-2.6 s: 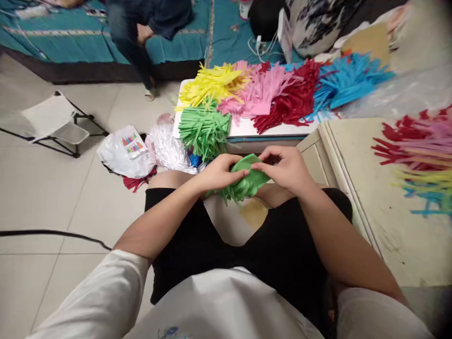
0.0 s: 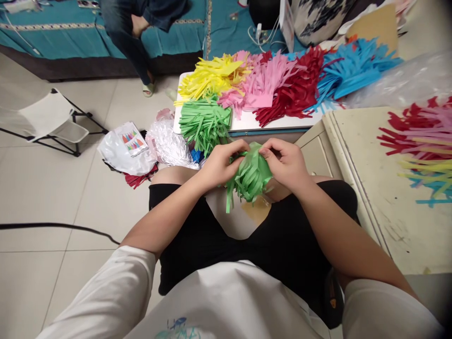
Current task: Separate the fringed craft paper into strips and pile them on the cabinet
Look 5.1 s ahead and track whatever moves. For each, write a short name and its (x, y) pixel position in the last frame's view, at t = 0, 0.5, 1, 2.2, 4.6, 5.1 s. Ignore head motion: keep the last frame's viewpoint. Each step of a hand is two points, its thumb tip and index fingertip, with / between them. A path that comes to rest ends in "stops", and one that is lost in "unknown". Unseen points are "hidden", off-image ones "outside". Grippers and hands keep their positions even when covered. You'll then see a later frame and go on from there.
stack of green fringed paper: (249, 174) (223, 162) (229, 166) (244, 170) (247, 168) (236, 168)
thin green fringed paper sheet: hidden (299, 149) outside outside stops
thin green fringed paper sheet: hidden hidden hidden hidden outside (403, 133)
left hand: (243, 161)/(245, 159) (223, 146)/(216, 143) (245, 143)/(223, 146) (253, 157)/(242, 151) (250, 157)/(236, 153) (229, 142)/(226, 138)
right hand: (254, 146)/(261, 158) (346, 110)/(347, 123) outside (256, 153)/(258, 156) (381, 126)/(373, 116) (220, 145)/(237, 146)

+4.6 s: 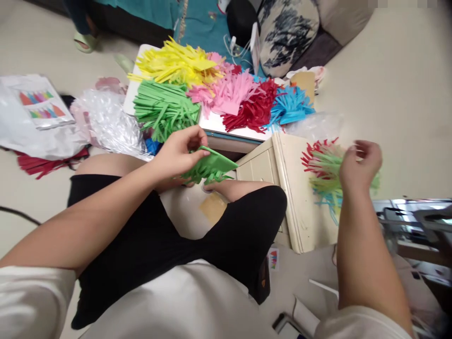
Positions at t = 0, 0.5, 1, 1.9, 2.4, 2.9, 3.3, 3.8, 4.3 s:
stack of green fringed paper: (210, 166) (201, 164) (175, 99) stops
thin green fringed paper sheet: (336, 165) (318, 155) (318, 155) (354, 178) (442, 185) (433, 283) outside (380, 235) (346, 226)
left hand: (216, 155)/(203, 148) (198, 135)/(196, 131) (195, 141)/(199, 139) (300, 118)/(293, 108) (310, 136)/(314, 127) (309, 196)/(318, 193) (309, 199)/(312, 198) (302, 175)/(309, 172) (288, 201)/(296, 206)
right hand: (306, 148)/(302, 140) (188, 137)/(204, 142) (205, 104)/(211, 103) (363, 189)/(369, 179) outside/(442, 172) (318, 189)/(323, 197) (335, 196)/(327, 202) (301, 206)/(307, 202) (336, 218)/(331, 203)

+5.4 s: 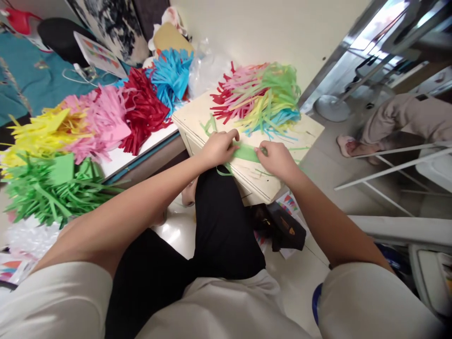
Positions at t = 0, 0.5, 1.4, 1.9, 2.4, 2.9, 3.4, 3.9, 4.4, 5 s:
thin green fringed paper sheet: (246, 152) (246, 154) (250, 149) (247, 161) (246, 160) stops
left hand: (235, 148)/(237, 142) (233, 151)/(237, 142) (237, 163)/(241, 158) (232, 164)/(231, 171) unknown
right hand: (256, 150)/(258, 156) (259, 151)/(258, 151) (256, 165)/(250, 156) (250, 171)/(254, 171) (258, 164)/(257, 170) (259, 159)/(260, 164) (260, 157)/(260, 159) (260, 158)/(253, 159) (258, 166)/(249, 160) (257, 162)/(251, 162)

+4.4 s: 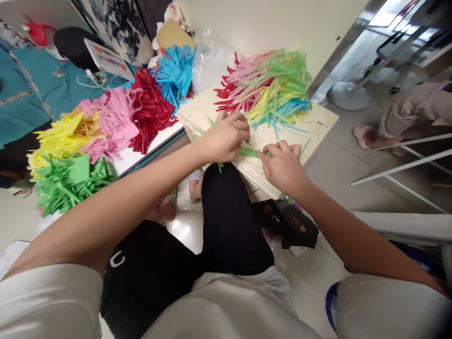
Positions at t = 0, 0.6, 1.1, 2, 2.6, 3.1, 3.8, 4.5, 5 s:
left hand: (237, 146)/(242, 148) (236, 150)/(241, 154) (240, 156)/(237, 159) (239, 147)/(234, 151) (238, 148)/(241, 147) (241, 149)/(243, 153) (243, 150)/(244, 154) (241, 148)/(240, 154) (237, 148)/(236, 147)
right hand: (265, 160)/(256, 155) (264, 157)/(258, 157) (267, 157)/(261, 161) (267, 152)/(268, 158) (266, 154)/(256, 152) (261, 154)/(256, 159) (263, 152)/(260, 156) (269, 153)/(264, 159) (271, 152)/(266, 157)

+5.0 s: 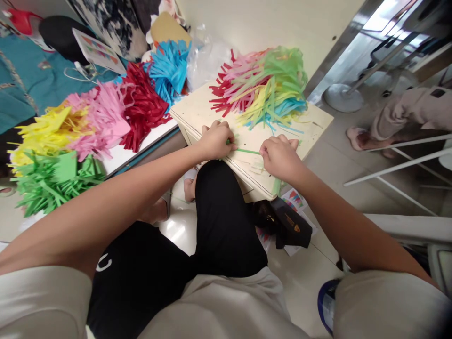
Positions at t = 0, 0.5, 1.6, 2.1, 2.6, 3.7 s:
thin green fringed paper sheet: (247, 151) (248, 152) (245, 153) (245, 170) (149, 180) (137, 188)
left hand: (232, 147)/(231, 146) (232, 149)/(228, 144) (232, 152)/(238, 156) (241, 162)/(237, 168) (144, 199)/(157, 186) (131, 165)/(131, 164)
right hand: (266, 151)/(261, 157) (261, 150)/(264, 157) (251, 165)/(247, 156) (248, 169)/(248, 175) (137, 194)/(168, 185) (101, 167)/(137, 159)

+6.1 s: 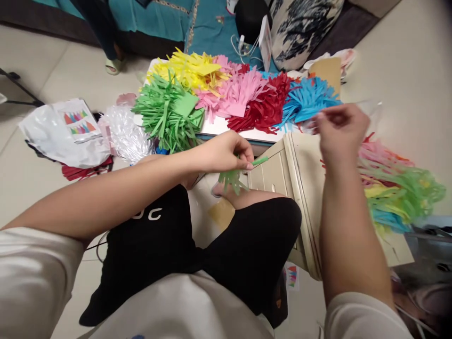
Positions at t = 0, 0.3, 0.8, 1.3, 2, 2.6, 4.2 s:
thin green fringed paper sheet: (244, 169) (259, 144) (251, 151) (250, 150) (249, 154) (249, 157) (254, 146)
left hand: (251, 170)/(249, 168) (249, 150)/(251, 147) (242, 151)/(245, 152) (238, 151)/(240, 154) (243, 153)/(241, 158) (247, 153)/(243, 156) (261, 152)/(260, 148)

